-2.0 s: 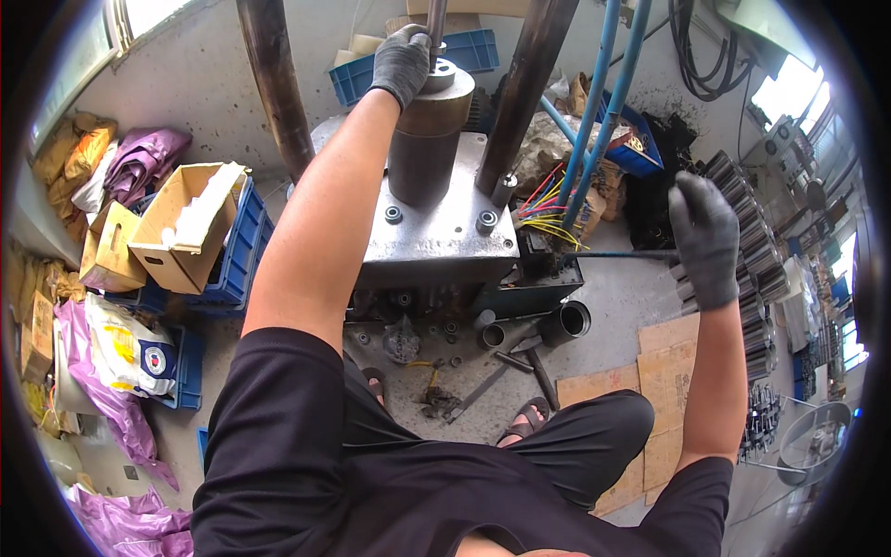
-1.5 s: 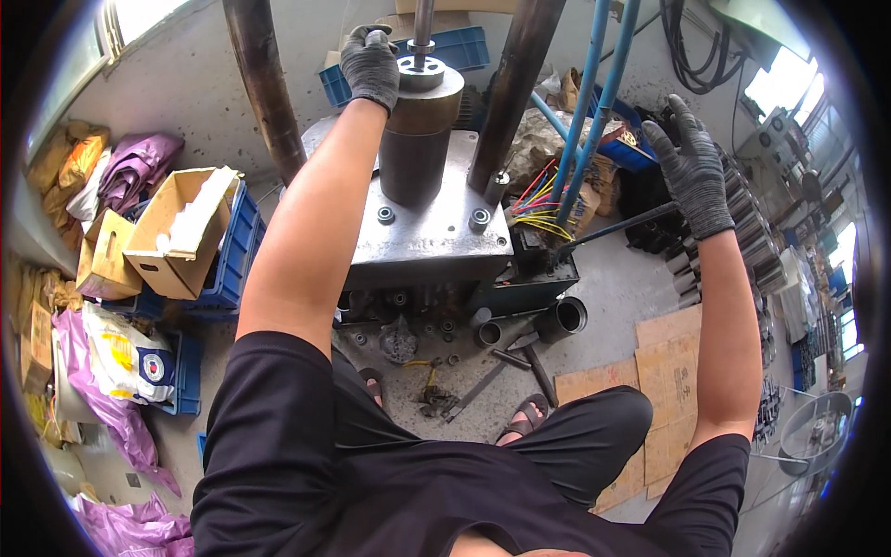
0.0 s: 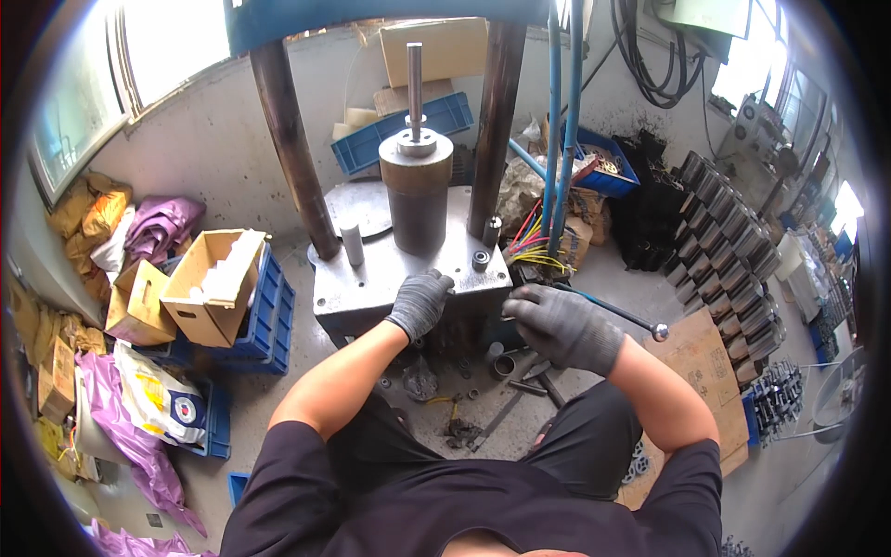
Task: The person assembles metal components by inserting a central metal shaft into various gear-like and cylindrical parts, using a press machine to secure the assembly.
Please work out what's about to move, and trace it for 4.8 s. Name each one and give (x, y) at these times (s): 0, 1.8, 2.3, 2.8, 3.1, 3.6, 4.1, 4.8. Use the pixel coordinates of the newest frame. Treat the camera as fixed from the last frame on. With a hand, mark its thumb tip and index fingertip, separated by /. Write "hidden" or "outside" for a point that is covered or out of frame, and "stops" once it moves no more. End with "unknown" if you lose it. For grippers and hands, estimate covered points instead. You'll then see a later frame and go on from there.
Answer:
blue press lever with ball knob: (613, 309) (613, 309) (611, 291) (609, 271) (595, 244) (599, 250) (597, 284) (592, 296)
steel shaft with gear wheel: (416, 141) (396, 122) (414, 118) (423, 116) (422, 114) (434, 111) stops
steel sleeve tube: (415, 79) (339, 76) (366, 68) (379, 60) (386, 55) (420, 53) (421, 58) (424, 49)
left hand: (444, 292)/(448, 288) (394, 101)/(379, 95) (407, 105)/(397, 99) (422, 101)/(411, 95) (423, 98)/(412, 93) (441, 71)/(426, 85) stops
right hand: (525, 328)/(510, 310) (455, 162)/(452, 157) (562, 263)/(568, 241) (625, 246)/(621, 227) (605, 174)/(604, 142) (607, 193)/(609, 182) (618, 302)/(620, 266) (623, 349)/(615, 328)

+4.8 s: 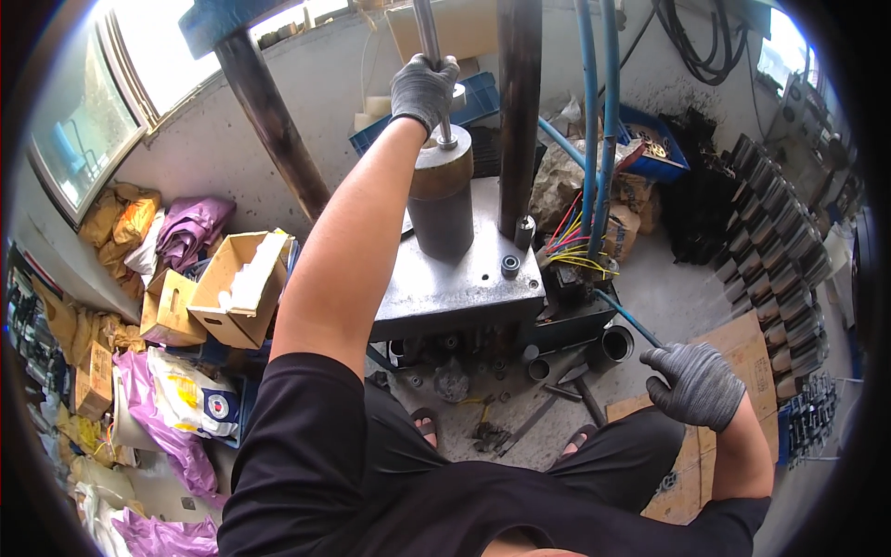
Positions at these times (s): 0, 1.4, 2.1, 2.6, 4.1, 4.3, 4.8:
blue press lever with ball knob: (629, 320) (631, 342) (641, 271) (631, 346) (628, 338) (630, 340) (642, 301)
steel sleeve tube: (426, 29) (430, 31) (433, 39) (434, 34) (432, 40) (434, 42) (436, 49)
right hand: (656, 386)/(651, 361) (642, 422)/(650, 415) (672, 192)/(673, 170) (629, 433)/(640, 414) (642, 403)/(647, 397) (643, 418)/(646, 410) (684, 263)/(687, 246)

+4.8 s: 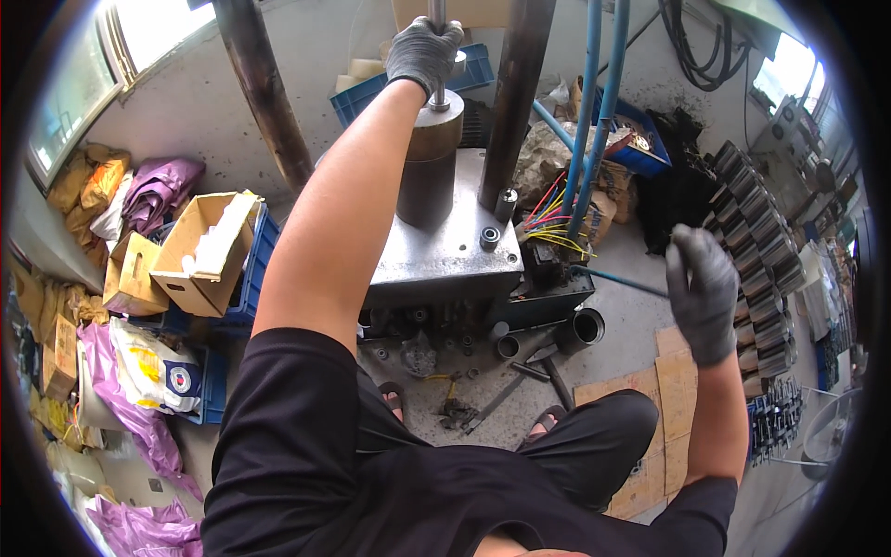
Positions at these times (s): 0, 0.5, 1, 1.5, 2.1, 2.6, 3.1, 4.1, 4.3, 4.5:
blue press lever with ball knob: (629, 283) (626, 237) (631, 264) (631, 316) stops
steel shaft with gear wheel: (455, 65) (451, 65) (453, 290) (463, 294) (512, 386) (528, 318) (479, 343) (472, 340) (471, 336) (481, 326)
steel sleeve tube: (437, 13) outside (403, 228) (390, 226) stops
small dark metal ring: hidden hidden (490, 339) (490, 333) (520, 311) (548, 288) hidden hidden hidden hidden
left hand: (457, 24)/(438, 37) (442, 27)/(433, 37) (428, 244)/(445, 261) (439, 254)/(457, 269) (510, 384)/(533, 364) (483, 322)/(507, 306) (484, 325)/(487, 307) (473, 335)/(476, 317) (466, 335)/(472, 319) (486, 319)/(485, 310)
right hand: (675, 249)/(679, 233) (654, 149)/(654, 143) (669, 207)/(673, 194) (601, 377)/(605, 357) (548, 316)/(502, 318) (554, 310)/(520, 304) (486, 340)/(476, 315) (481, 334)/(473, 335) (469, 336)/(464, 338) (477, 331)/(489, 330)

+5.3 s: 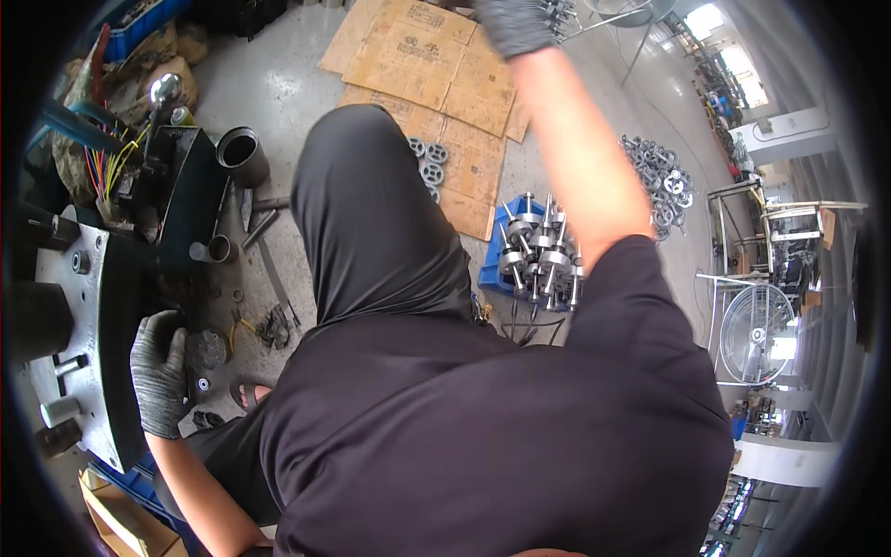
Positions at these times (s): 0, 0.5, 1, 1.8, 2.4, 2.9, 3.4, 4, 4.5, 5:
steel shaft with gear wheel: (386, 220) (512, 193) (514, 200) (515, 230) hidden hidden hidden hidden hidden hidden
steel shaft: hidden hidden hidden hidden hidden hidden hidden hidden (274, 428) (218, 507)
left hand: (178, 335)/(173, 317) (190, 329)/(186, 313) (196, 325)/(193, 312) (193, 325)/(188, 309) (169, 320)/(158, 310) (69, 469)/(62, 449) (255, 466)/(260, 460) (282, 443)/(277, 448) (287, 442)/(284, 442) (218, 497)/(218, 496)
right hand: outside (513, 197)/(523, 189) (521, 205)/(523, 196) (507, 230)/(511, 220) (242, 111)/(240, 117) (221, 183)/(212, 181) (259, 157)/(249, 167) (207, 164)/(197, 184) (139, 247)/(126, 256) (99, 253)/(84, 250)

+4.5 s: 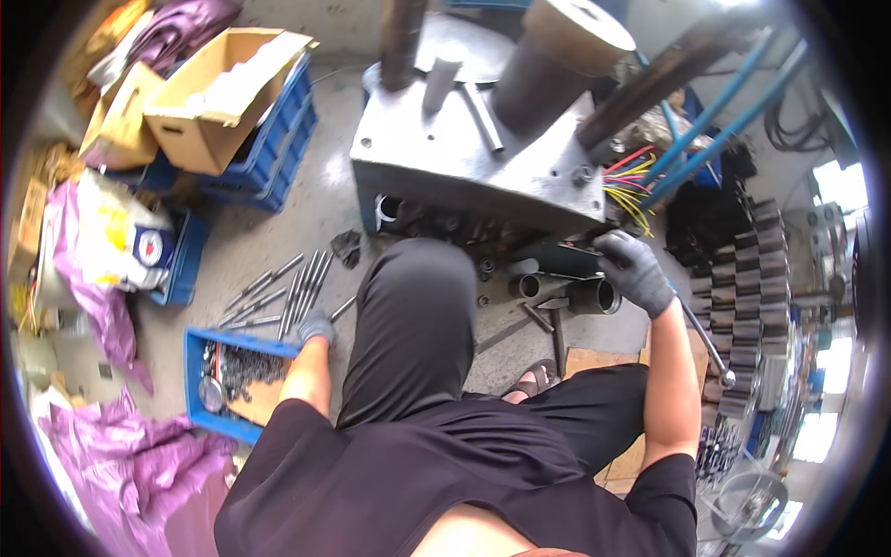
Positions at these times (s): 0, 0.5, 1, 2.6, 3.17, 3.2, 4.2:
small dark metal ring: (583, 174) (583, 170) hidden (600, 229) hidden hidden hidden
steel shaft: (338, 311) (265, 237) (488, 57) (609, 218) (601, 271) (606, 284) (548, 470)
left hand: (324, 323)/(322, 318) (280, 244)/(276, 240) (489, 103)/(497, 98) (584, 236)/(579, 233) (546, 284)/(546, 267) (541, 290)/(541, 272) (461, 293)/(463, 281)
right hand: (603, 263)/(598, 247) (582, 189)/(587, 167) (574, 165)/(578, 161) (614, 214)/(588, 206) (591, 273)/(583, 285) (594, 287)/(589, 296) (562, 472)/(553, 468)

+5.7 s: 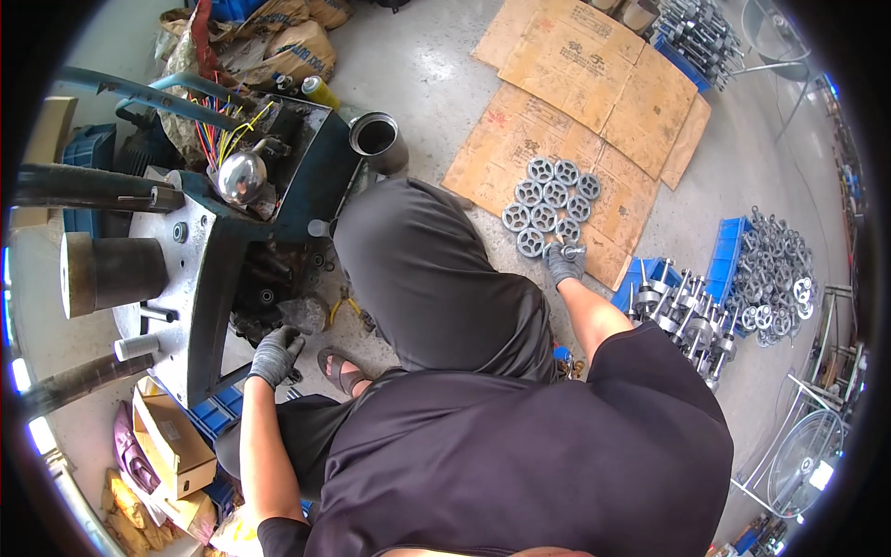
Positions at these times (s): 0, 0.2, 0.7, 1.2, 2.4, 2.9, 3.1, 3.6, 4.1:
small dark metal ring: hidden hidden hidden hidden (232, 223) (207, 307) (208, 307) (194, 309) (187, 322)
steel shaft: (568, 251) (564, 246) (554, 236) (544, 226) (235, 226) (218, 308) (220, 308) (206, 310) (198, 321)
silver gear wheel: hidden hidden hidden hidden (348, 214) (301, 265) (291, 267) (269, 278) (248, 296)
left hand: (302, 340)/(295, 333) (297, 345)/(291, 338) (296, 341)/(291, 335) (302, 335)/(296, 329) (267, 318)/(247, 278) (237, 303)/(245, 300) (232, 301)/(242, 296) (207, 302)/(223, 294) (205, 310)/(219, 305)
right hand: (554, 243)/(561, 242) (521, 246)/(534, 242) (520, 250)/(530, 250) (521, 243)/(530, 242) (259, 288)/(245, 258) (279, 258)/(249, 260) (300, 266)/(288, 270) (331, 280)/(326, 270) (319, 292)/(323, 274)

